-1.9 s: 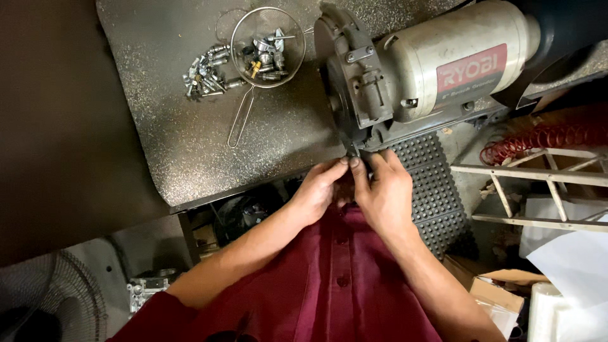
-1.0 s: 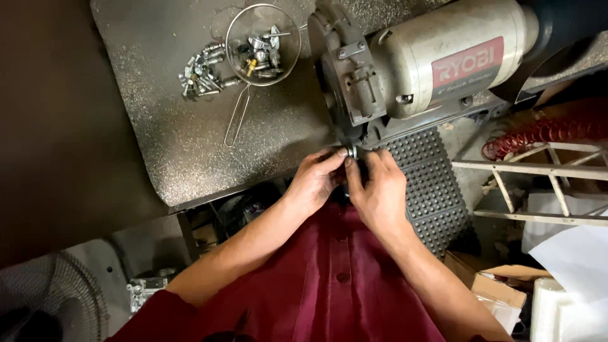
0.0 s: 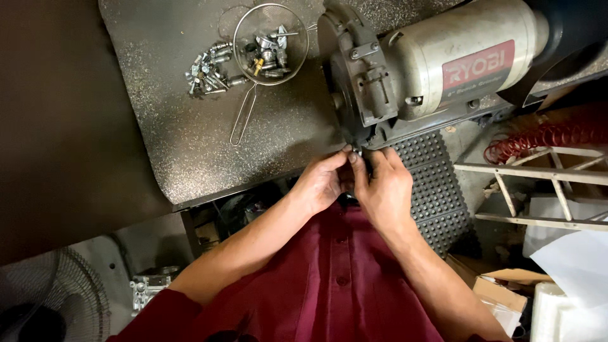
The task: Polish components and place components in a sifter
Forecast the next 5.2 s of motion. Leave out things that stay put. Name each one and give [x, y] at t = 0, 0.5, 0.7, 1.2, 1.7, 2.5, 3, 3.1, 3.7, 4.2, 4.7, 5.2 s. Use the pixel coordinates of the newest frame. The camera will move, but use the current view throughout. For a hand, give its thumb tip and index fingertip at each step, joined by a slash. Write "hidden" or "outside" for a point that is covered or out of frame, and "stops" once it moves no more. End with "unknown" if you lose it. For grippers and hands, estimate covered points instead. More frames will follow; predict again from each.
left hand: [351, 149]/[354, 148] [353, 146]/[356, 150] [352, 143]/[355, 148] [355, 140]/[356, 156] [348, 150]/[352, 165] [354, 146]/[356, 155] [354, 144]/[356, 156] [353, 143]/[356, 154] [348, 140]/[350, 149] [353, 146]/[354, 158] [354, 145]/[353, 165] [356, 147]/[354, 163]

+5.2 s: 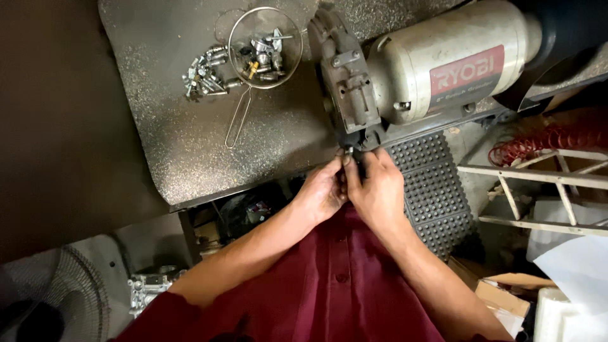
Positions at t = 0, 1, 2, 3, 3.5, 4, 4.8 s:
left hand: [347, 152]/[345, 168] [347, 148]/[351, 160] [347, 160]/[346, 165] [344, 152]/[344, 154] [336, 153]/[337, 153] [332, 149]/[334, 150] [341, 155]/[340, 158]
right hand: [347, 159]/[359, 168] [350, 157]/[361, 165] [356, 171]/[359, 166] [357, 156]/[360, 157] [348, 156]/[350, 161] [345, 150]/[346, 156] [349, 162]/[349, 173]

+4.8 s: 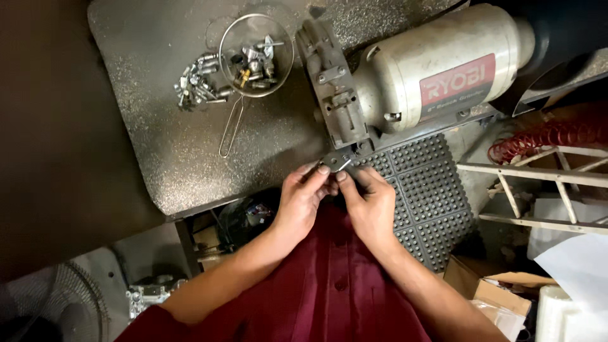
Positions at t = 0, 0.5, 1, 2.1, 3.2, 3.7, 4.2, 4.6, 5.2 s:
diamond-shaped metal flange cap: [336, 161] [336, 157] [337, 161] [340, 158] [352, 162] [342, 153] [343, 155] [338, 158] [332, 166]
left hand: [331, 167]/[331, 170] [329, 157]/[326, 163] [335, 171]/[332, 165] [338, 160]/[335, 166] [341, 163]/[338, 164] [331, 153]/[330, 157] [331, 155]/[331, 159] [327, 159]/[326, 164] [326, 171]/[322, 177]
right hand: [340, 174]/[340, 185] [339, 165]/[340, 178] [341, 167]/[340, 172] [336, 160]/[336, 159] [350, 173]/[350, 176] [341, 158]/[337, 166] [343, 161]/[341, 169] [336, 164]/[333, 177] [333, 174]/[331, 188]

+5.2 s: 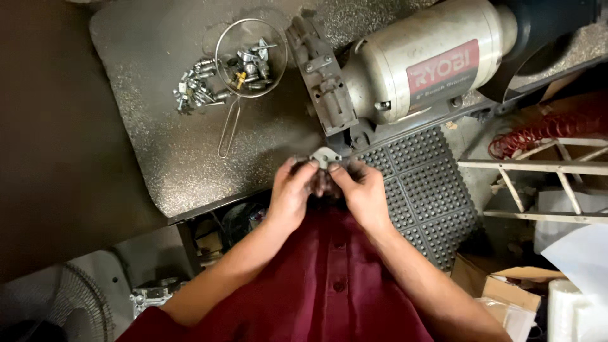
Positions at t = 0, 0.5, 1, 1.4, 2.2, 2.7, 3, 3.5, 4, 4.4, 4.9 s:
diamond-shaped metal flange cap: [325, 157] [333, 153] [332, 147] [322, 152] [331, 152] [329, 154] [330, 154] [337, 158] [347, 163] [342, 171] [343, 173]
left hand: [319, 162]/[315, 168] [325, 157]/[330, 168] [324, 147]/[326, 160] [314, 152]/[315, 165] [323, 152]/[324, 164] [322, 153]/[322, 166] [322, 155]/[322, 168] [335, 169]/[330, 186] [337, 177]/[328, 169] [332, 176]/[333, 167] [336, 186]/[330, 160]
right hand: [325, 164]/[325, 178] [335, 165]/[334, 168] [340, 152]/[338, 161] [330, 154]/[329, 164] [336, 152]/[333, 163] [335, 155]/[333, 166] [333, 157]/[331, 168] [344, 168]/[339, 167] [347, 174]/[347, 169] [344, 177]/[344, 161] [345, 172]/[346, 158]

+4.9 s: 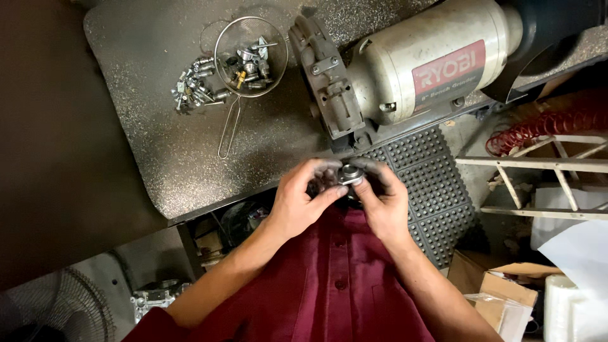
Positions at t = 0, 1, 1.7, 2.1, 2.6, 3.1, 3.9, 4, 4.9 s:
diamond-shaped metal flange cap: [350, 175] [311, 168] [255, 125] [254, 72] [256, 81] stops
short cylindrical metal fitting: [221, 95] [221, 95] [221, 95] [221, 95] [225, 93] [246, 141] [338, 153] stops
left hand: [346, 189]/[339, 163] [285, 169]/[290, 157] [213, 158]/[216, 153] [187, 139]/[190, 143] [211, 100]/[204, 93] [227, 143]/[223, 134] [333, 158]/[332, 157] [338, 156]/[336, 156] [340, 156]/[340, 163]
right hand: [354, 175]/[354, 161] [311, 176]/[312, 162] [243, 132]/[246, 139] [228, 93]/[246, 80] [235, 142]/[237, 147] [231, 147]/[242, 149] [341, 164]/[347, 164] [349, 165]/[356, 165] [355, 160]/[359, 177]

